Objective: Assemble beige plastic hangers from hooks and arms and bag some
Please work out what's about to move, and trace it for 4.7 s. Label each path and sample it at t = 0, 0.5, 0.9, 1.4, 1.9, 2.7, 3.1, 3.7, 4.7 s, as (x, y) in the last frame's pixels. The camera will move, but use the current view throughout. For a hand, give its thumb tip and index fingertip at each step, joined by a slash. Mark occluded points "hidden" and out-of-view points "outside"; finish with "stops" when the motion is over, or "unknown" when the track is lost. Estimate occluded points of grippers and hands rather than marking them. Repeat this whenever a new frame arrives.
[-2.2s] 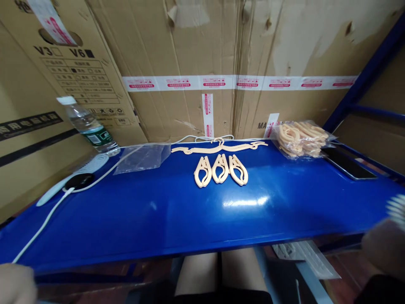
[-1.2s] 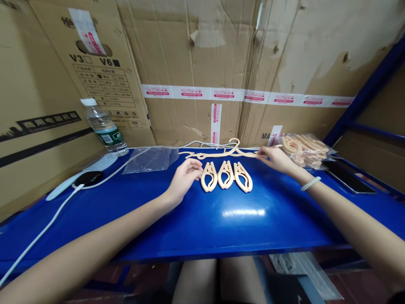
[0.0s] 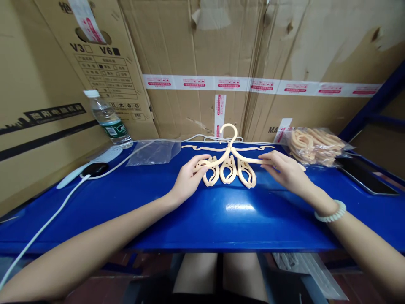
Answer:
beige folding plastic hanger: (229, 150) (229, 149) (231, 153) (233, 183) (232, 180) (230, 180) (251, 168) (262, 172) (258, 167)
left hand: (209, 166)/(212, 157) (208, 164)/(208, 156) (208, 162)/(205, 153) (225, 176)/(214, 163) (224, 181)/(223, 177) (223, 179)/(222, 174) (220, 177)/(222, 172) (214, 179)/(220, 171) (227, 204)/(228, 176)
right hand: (263, 164)/(259, 161) (268, 159)/(261, 154) (266, 159)/(264, 152) (248, 179)/(248, 178) (245, 191)/(233, 177) (244, 194)/(231, 183) (260, 177)/(247, 162) (265, 186)/(256, 166) (243, 199)/(233, 171)

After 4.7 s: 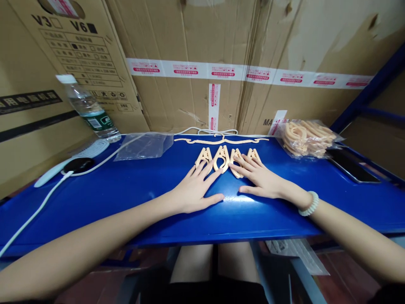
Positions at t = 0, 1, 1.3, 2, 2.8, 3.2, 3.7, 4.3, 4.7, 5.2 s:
beige folding plastic hanger: (223, 140) (223, 140) (223, 140) (223, 140) (224, 140) (234, 129) (240, 128) (222, 142) (222, 140) (228, 154)
left hand: (223, 196)/(224, 169) (212, 168)/(213, 159) (210, 164)/(212, 159) (206, 160)/(208, 156) (202, 158)/(203, 153) (199, 155)/(199, 150) (196, 150)/(190, 140) (201, 157)/(206, 152) (202, 157)/(206, 152) (204, 154)/(197, 144)
right hand: (238, 191)/(229, 164) (255, 156)/(251, 149) (257, 153)/(254, 147) (260, 152)/(257, 147) (249, 142)/(246, 143) (265, 136)/(267, 136) (269, 146)/(265, 142) (258, 156)/(252, 152) (260, 155)/(252, 148) (260, 151)/(258, 143)

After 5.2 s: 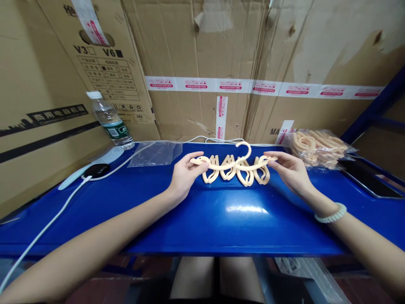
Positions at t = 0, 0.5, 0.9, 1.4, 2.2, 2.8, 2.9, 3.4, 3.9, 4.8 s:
beige folding plastic hanger: (211, 170) (211, 170) (211, 170) (211, 170) (211, 170) (211, 170) (217, 170) (203, 159) (202, 157) (200, 154)
beige folding plastic hanger: (228, 168) (228, 168) (228, 168) (228, 168) (228, 168) (228, 168) (228, 168) (217, 155) (201, 152) (214, 152)
beige folding plastic hanger: (245, 172) (245, 172) (245, 172) (245, 172) (245, 172) (245, 172) (245, 172) (232, 160) (228, 154) (228, 154)
beige folding plastic hanger: (261, 171) (261, 171) (261, 171) (261, 171) (261, 171) (261, 171) (261, 171) (247, 159) (241, 154) (241, 154)
beige folding plastic hanger: (234, 165) (233, 186) (232, 181) (231, 181) (279, 162) (279, 171) (278, 170) (260, 157) (240, 152) (254, 155)
clear plastic bag: (155, 154) (155, 154) (155, 154) (155, 154) (155, 154) (155, 154) (155, 154) (155, 154) (155, 154) (242, 159)
left hand: (211, 164)/(204, 153) (227, 180)/(224, 173) (223, 177)/(218, 174) (226, 181)/(223, 179) (221, 180)/(225, 178) (221, 186)/(225, 174) (227, 194)/(229, 172) (230, 179)/(226, 163) (201, 161)/(203, 151) (216, 188)/(221, 192)
right hand: (267, 162)/(265, 154) (247, 185)/(248, 184) (246, 191)/(235, 178) (245, 194)/(233, 178) (277, 163)/(269, 157) (272, 178)/(267, 160) (265, 186)/(259, 165) (238, 174)/(235, 158) (241, 166)/(238, 153) (271, 146)/(267, 144)

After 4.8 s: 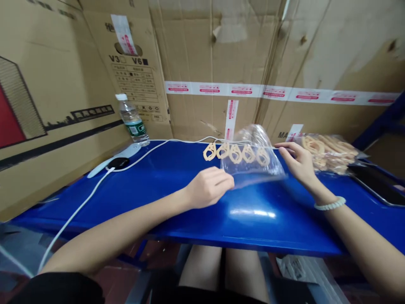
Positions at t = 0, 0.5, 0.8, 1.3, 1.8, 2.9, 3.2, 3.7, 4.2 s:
beige folding plastic hanger: (249, 154) (249, 154) (249, 154) (249, 154) (249, 154) (257, 160) (280, 168) (244, 207) (229, 181)
beige folding plastic hanger: (263, 156) (263, 158) (272, 164) (306, 169) (270, 216) (259, 182) stops
clear plastic bag: (251, 159) (254, 191) (254, 191) (254, 190) (251, 190) (251, 197) (252, 200) (252, 197) (252, 202)
left hand: (227, 184)/(231, 188) (244, 230)/(247, 213) (279, 272)/(269, 221) (268, 256)/(270, 224) (265, 255)/(268, 224) (259, 255)/(268, 226) (259, 252)/(266, 230) (257, 255)/(259, 239) (257, 255)/(262, 235)
right hand: (280, 148)/(276, 147) (271, 161)/(257, 150) (278, 166)/(270, 161) (335, 180)/(325, 174) (293, 247)/(269, 240) (269, 162)/(265, 160) (299, 172)/(289, 166) (256, 236)/(244, 223) (251, 180)/(240, 183)

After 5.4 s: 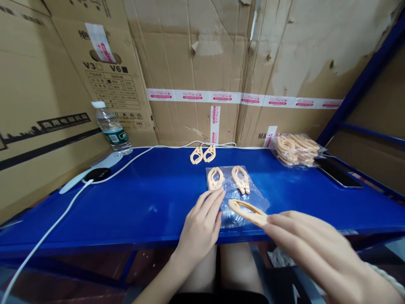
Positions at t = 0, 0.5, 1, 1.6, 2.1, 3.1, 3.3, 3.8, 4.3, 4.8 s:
beige folding plastic hanger: (197, 155) (197, 155) (197, 155) (197, 155) (197, 155) (196, 156) (203, 156) (238, 208) (232, 180) (235, 192)
beige folding plastic hanger: (209, 154) (209, 154) (209, 154) (230, 152) (231, 200) (215, 178) (215, 178) (215, 178) (215, 178) (216, 190)
beige folding plastic hanger: (249, 213) (235, 177) (234, 177) (234, 177) (234, 177) (234, 177) (234, 177) (234, 177) (234, 177) (239, 188)
beige folding plastic hanger: (215, 179) (215, 179) (215, 179) (215, 179) (215, 179) (215, 179) (215, 179) (215, 179) (215, 179) (212, 193)
beige folding plastic hanger: (240, 179) (240, 179) (240, 179) (240, 179) (240, 179) (240, 179) (240, 179) (240, 179) (240, 179) (244, 189)
left hand: (219, 210)/(228, 192) (219, 210)/(229, 193) (218, 210)/(226, 194) (216, 209)/(224, 196) (213, 208)/(223, 191) (212, 205)/(221, 192) (210, 206)/(222, 192) (211, 207)/(222, 189) (201, 209)/(215, 203) (204, 212)/(204, 215)
right hand: (286, 242)/(260, 230) (240, 188)/(239, 188) (219, 155)/(205, 149) (243, 150)/(240, 149) (236, 219)/(237, 223) (204, 154)/(198, 154) (215, 152)/(212, 154) (258, 234)/(249, 233) (263, 208)/(246, 198) (267, 204)/(264, 210)

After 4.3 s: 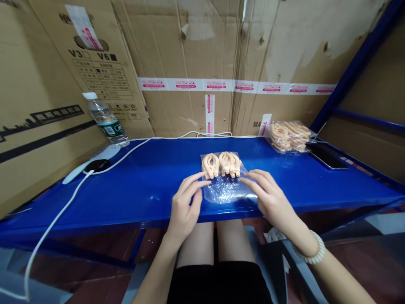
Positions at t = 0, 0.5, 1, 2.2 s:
beige folding plastic hanger: (226, 164) (229, 174) (228, 186) (210, 182)
beige folding plastic hanger: (211, 165) (212, 174) (210, 187) (182, 185)
beige folding plastic hanger: (232, 164) (234, 173) (234, 186) (219, 180)
beige folding plastic hanger: (207, 166) (208, 175) (206, 188) (177, 188)
beige folding plastic hanger: (237, 165) (239, 174) (239, 186) (226, 180)
clear plastic bag: (227, 178) (228, 182) (223, 187) (201, 184)
left hand: (198, 189)/(211, 184) (201, 192)/(201, 194) (200, 192)/(204, 193) (168, 150)/(170, 159)
right hand: (255, 187)/(239, 179) (258, 183)/(255, 189) (248, 188)/(247, 183) (227, 150)/(224, 148)

